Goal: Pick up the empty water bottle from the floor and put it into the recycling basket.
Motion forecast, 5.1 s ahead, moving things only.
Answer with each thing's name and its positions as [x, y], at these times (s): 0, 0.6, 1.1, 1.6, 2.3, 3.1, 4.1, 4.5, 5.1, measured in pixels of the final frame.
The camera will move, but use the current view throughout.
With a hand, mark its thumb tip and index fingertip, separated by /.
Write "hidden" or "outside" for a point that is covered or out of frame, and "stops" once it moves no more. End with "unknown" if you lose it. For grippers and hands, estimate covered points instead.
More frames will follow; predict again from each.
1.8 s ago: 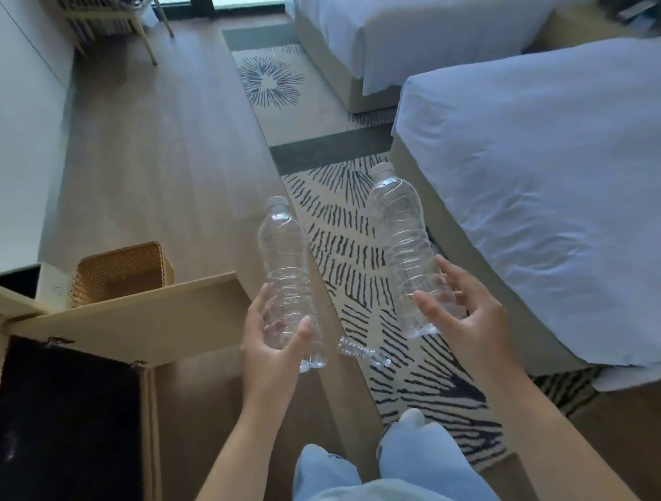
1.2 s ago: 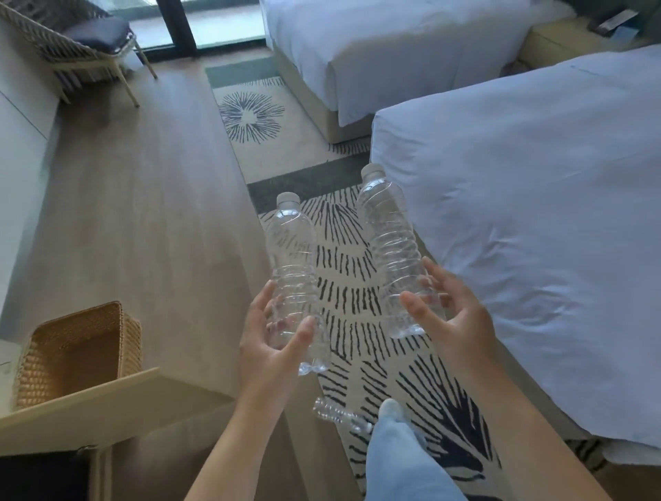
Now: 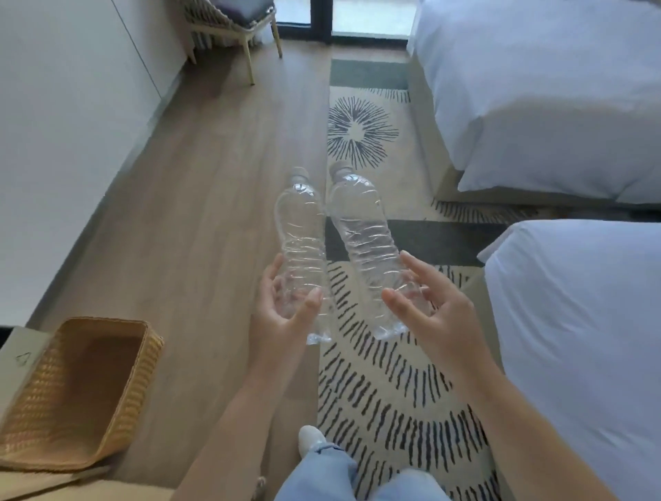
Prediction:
clear plastic bottle with white cap: [305, 255] [194, 140] [64, 207] outside outside [40, 355] [101, 371] stops
clear plastic bottle with white cap: [370, 252] [243, 116] [117, 149] outside outside [66, 328] [113, 347] stops
left hand: [326, 288]/[286, 251] [214, 149]/[181, 141] [87, 205]/[47, 210] outside outside [47, 351]/[34, 366] [118, 365]/[100, 379] [110, 365]/[94, 383] [13, 357]/[16, 366]
right hand: [389, 294]/[402, 246] [260, 125]/[261, 116] [139, 149]/[129, 139] outside outside [70, 325]/[76, 321] [124, 353]/[123, 344] [112, 346]/[113, 337] [24, 332]/[19, 328]

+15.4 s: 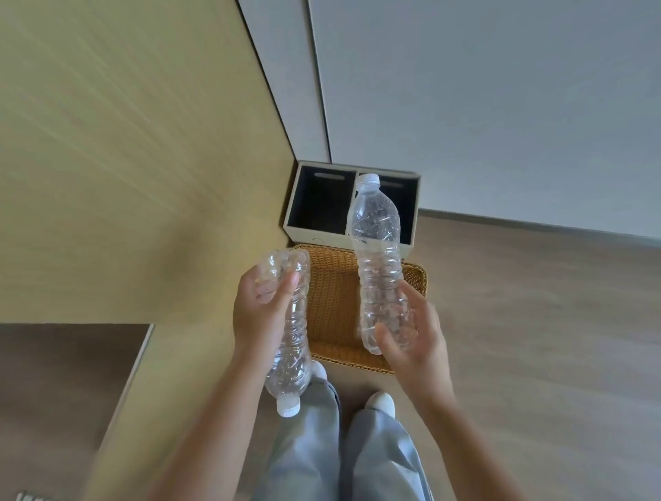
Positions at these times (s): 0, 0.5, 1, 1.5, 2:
clear plastic bottle with white cap: [288, 331] [307, 306] [312, 320] [316, 306] [318, 308]
clear plastic bottle with white cap: [379, 264] [357, 287] [349, 299] [346, 302] [343, 305]
left hand: [293, 270]/[264, 260] [316, 274]/[298, 266] [326, 292]/[312, 285] [328, 282]/[313, 276] [327, 290]/[310, 278]
right hand: [373, 326]/[395, 282] [350, 312]/[362, 291] [343, 316]/[356, 301] [340, 318]/[355, 304] [336, 323]/[353, 308]

